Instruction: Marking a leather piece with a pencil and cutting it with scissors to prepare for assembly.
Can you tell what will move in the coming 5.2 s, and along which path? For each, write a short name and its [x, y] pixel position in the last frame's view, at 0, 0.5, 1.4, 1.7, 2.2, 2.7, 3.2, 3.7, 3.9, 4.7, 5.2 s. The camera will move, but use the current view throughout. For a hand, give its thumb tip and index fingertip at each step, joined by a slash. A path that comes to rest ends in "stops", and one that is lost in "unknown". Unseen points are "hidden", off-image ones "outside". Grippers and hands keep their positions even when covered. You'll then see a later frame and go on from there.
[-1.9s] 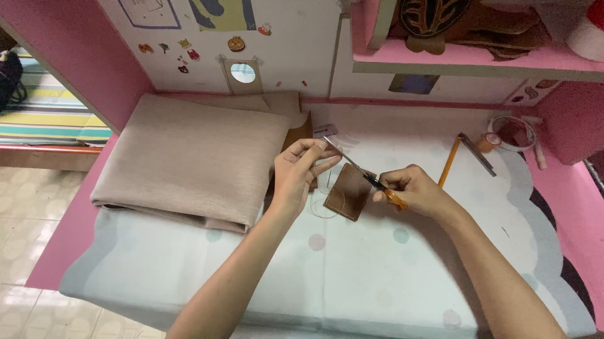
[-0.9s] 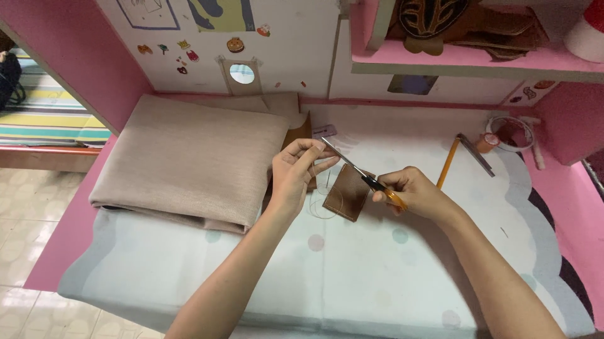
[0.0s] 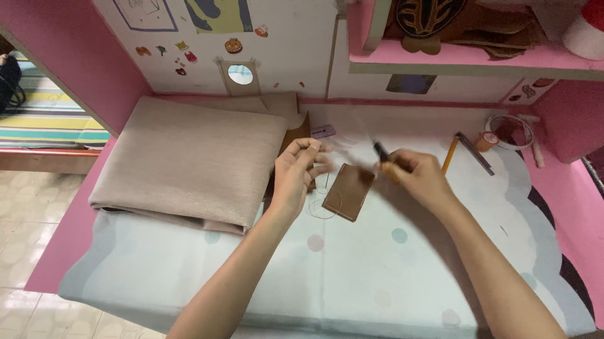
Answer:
sewing needle with thread: [327, 180] [327, 179] [362, 179] [329, 180] [328, 179] [327, 179] [333, 172] [342, 162] [359, 169] [382, 173] [403, 174]
left hand: [318, 145]/[321, 146] [322, 149]/[322, 150] [358, 180]/[359, 188] [332, 158]/[343, 146] [322, 174]/[326, 180] [322, 169]/[327, 169] [323, 182]/[322, 189] [339, 159]/[342, 162] [354, 168]/[361, 170] [366, 183]/[371, 195] [365, 189]/[370, 200]
right hand: [384, 169]/[384, 165] [396, 158]/[407, 154] [364, 183]/[363, 179] [409, 151]/[404, 152] [510, 119]/[495, 139] [511, 132]/[505, 133] [515, 123]/[490, 152] [458, 123]/[433, 148] [378, 168]/[370, 162] [407, 149]/[398, 157] [453, 129]/[451, 134]

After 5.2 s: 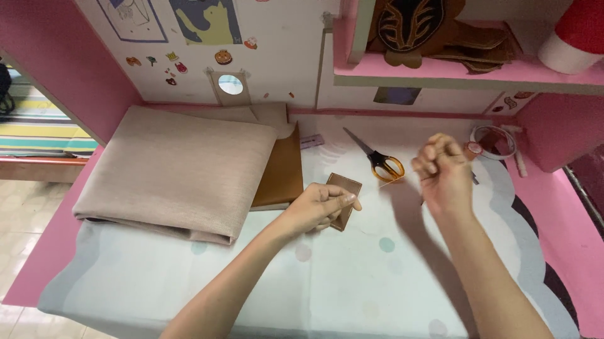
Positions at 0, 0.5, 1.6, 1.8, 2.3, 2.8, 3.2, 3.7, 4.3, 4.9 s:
brown leather card holder: [343, 202] [343, 202] [341, 200] [343, 197] [344, 196] [347, 194] [346, 184] [338, 175] [350, 204] [341, 212]
sewing needle with thread: [389, 183] hidden hidden hidden hidden hidden hidden hidden hidden [414, 209]
left hand: [351, 198]/[357, 209] [337, 179]/[338, 194] [353, 214]/[330, 179] [347, 214]/[337, 183] [341, 212]/[342, 177] [342, 197]/[342, 174] [343, 188]/[344, 195] [332, 174]/[336, 179] [353, 189]/[341, 161] [362, 243]/[365, 271]
right hand: [437, 139]/[435, 144] [535, 131]/[534, 133] [528, 132]/[528, 128] [503, 134]/[503, 125] [507, 135]/[509, 126] [403, 159]/[393, 161] [369, 179]/[372, 198] [352, 189]/[353, 197] [566, 104]/[538, 107] [437, 145]/[411, 152]

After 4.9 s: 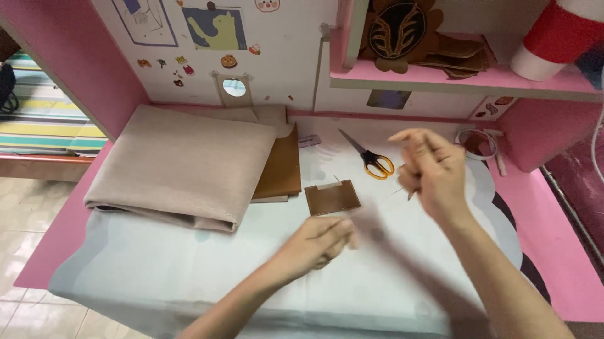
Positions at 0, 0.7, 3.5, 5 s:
left hand: [350, 221]/[353, 248] [326, 227]/[309, 192] [310, 233]/[316, 225] [318, 237]/[318, 210]
right hand: [415, 135]/[394, 142] [464, 127]/[448, 130] unknown

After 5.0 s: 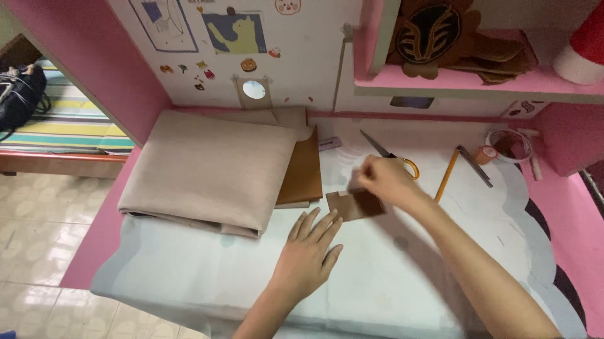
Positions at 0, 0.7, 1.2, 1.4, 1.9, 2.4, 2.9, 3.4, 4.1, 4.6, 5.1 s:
brown leather card holder: [356, 204] [356, 204] [356, 204] [356, 204] [339, 206] [356, 197] [361, 189] [360, 180] [352, 182] stops
small leather strip: [508, 145] [505, 143] [432, 140] [357, 205] [344, 205] [358, 194] stops
left hand: [340, 247]/[340, 219] [334, 240]/[333, 214] [340, 243]/[340, 218] [336, 241]/[336, 220] [338, 210]/[327, 204] [347, 194]/[341, 187] [343, 192]/[337, 177] [342, 195]/[343, 191] [345, 192]/[346, 185] [342, 193]/[347, 187] [349, 191]/[353, 185]
right hand: [364, 175]/[364, 181] [506, 150]/[506, 145] [456, 143]/[444, 143] [360, 201]/[360, 199] [349, 213]/[350, 200] [364, 189]/[381, 168] [361, 191]/[363, 197] [385, 170]/[380, 174] [364, 192]/[367, 189] [367, 190]/[369, 190] [372, 185]/[372, 185]

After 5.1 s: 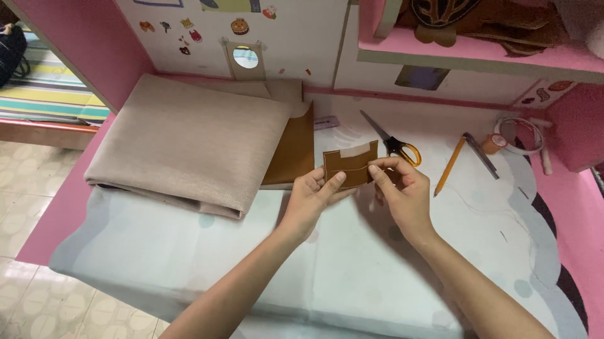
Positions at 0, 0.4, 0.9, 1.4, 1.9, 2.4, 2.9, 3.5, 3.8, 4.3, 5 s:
brown leather card holder: [350, 164] [343, 158] [345, 159] [344, 165] [352, 163] [349, 163] [330, 155] [327, 173] [321, 182] [321, 182] [330, 174]
small leather strip: [355, 177] [351, 170] [348, 170] [350, 176] [351, 176] [352, 176] [348, 195] [343, 220] [348, 212] [372, 223] [358, 223]
orange pencil: [449, 166] [449, 166] [449, 166] [449, 166] [449, 166] [449, 166] [449, 166] [449, 166] [449, 166] [539, 152] [394, 219]
left hand: [346, 171]/[350, 166] [335, 168]/[339, 164] [338, 168]/[343, 164] [341, 169]/[345, 167] [339, 168]/[350, 167] [338, 164]/[353, 164] [330, 165]/[328, 151] [327, 194]/[333, 179] [359, 250]/[343, 223] [367, 263]/[360, 228] [332, 188]/[315, 166]
right hand: [372, 167]/[371, 167] [376, 167]/[375, 167] [364, 172]/[365, 165] [365, 174]/[366, 171] [368, 167]/[364, 172] [370, 165]/[369, 175] [409, 153]/[416, 157] [431, 165]/[427, 163] [443, 151]/[484, 144] [540, 152]/[541, 149] [375, 233]/[368, 204]

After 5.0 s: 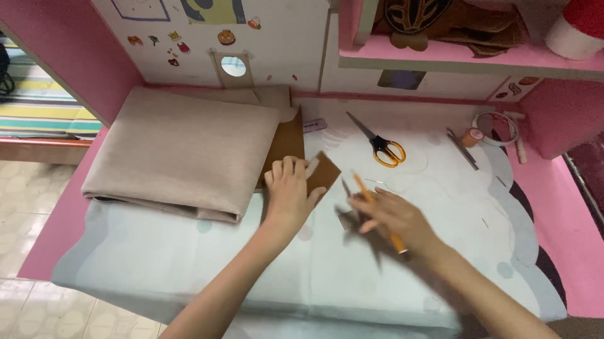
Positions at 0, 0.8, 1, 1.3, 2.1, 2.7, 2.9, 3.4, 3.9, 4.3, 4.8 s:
brown leather card holder: [321, 175] [326, 165] [334, 172] [335, 179] [336, 199] [329, 179] [328, 179] [330, 181] [326, 180] [330, 185] [330, 182]
small leather strip: [349, 219] [379, 182] [386, 173] [367, 147] [346, 171] [350, 166] [348, 167] [345, 176] stops
orange pencil: [379, 213] [377, 203] [416, 166] [399, 148] [367, 161] stops
left hand: [323, 189]/[306, 168] [331, 161]/[332, 157] [334, 176]/[332, 150] [326, 179]/[334, 159] [340, 185]/[344, 181] [340, 178]/[339, 158] [341, 183]/[338, 159] [340, 185]/[340, 164] [334, 171]/[335, 160] [334, 173]/[339, 165] [335, 175]/[339, 163]
right hand: [365, 228]/[357, 201] [366, 210]/[368, 202] [398, 163]/[398, 162] [382, 143]/[381, 143] [349, 175]/[356, 158] [353, 165]/[360, 168] [351, 168]/[359, 174] [355, 165]/[363, 157] [356, 162]/[362, 162] [356, 163]/[361, 164] [356, 162]/[358, 166]

